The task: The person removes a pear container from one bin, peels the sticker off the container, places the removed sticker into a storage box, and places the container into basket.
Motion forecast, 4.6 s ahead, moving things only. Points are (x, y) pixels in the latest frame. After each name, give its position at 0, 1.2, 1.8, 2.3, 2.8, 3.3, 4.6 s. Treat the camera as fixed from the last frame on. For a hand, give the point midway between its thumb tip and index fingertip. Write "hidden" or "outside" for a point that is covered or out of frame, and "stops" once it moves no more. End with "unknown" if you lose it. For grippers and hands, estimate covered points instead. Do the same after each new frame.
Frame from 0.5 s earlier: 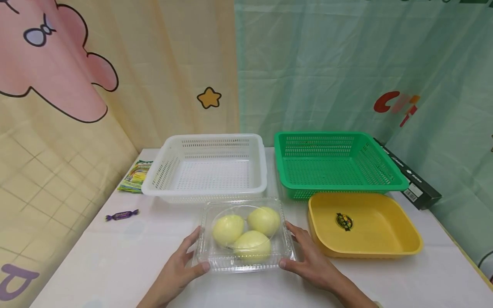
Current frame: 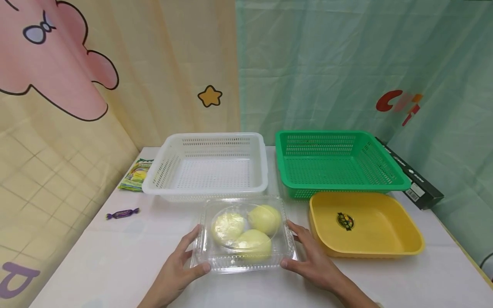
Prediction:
clear plastic container of pears: (246, 234) (263, 220) (292, 180) (309, 159) (322, 150) (330, 147) (331, 156)
left hand: (203, 246) (211, 232) (246, 189) (268, 163) (286, 150) (295, 146) (304, 158)
right hand: (283, 242) (312, 230) (338, 190) (350, 166) (363, 155) (366, 152) (365, 160)

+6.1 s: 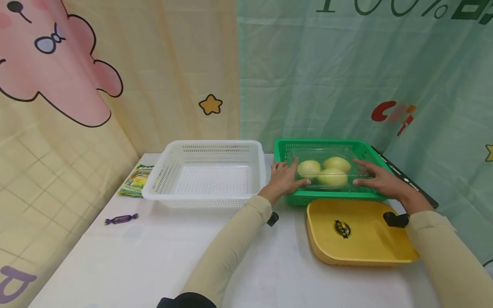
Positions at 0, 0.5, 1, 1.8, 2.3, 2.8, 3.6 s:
left hand: (303, 169) (305, 168) (304, 171) (304, 173) (304, 173) (301, 170) (286, 169)
right hand: (355, 171) (353, 171) (351, 173) (350, 174) (350, 174) (353, 167) (340, 169)

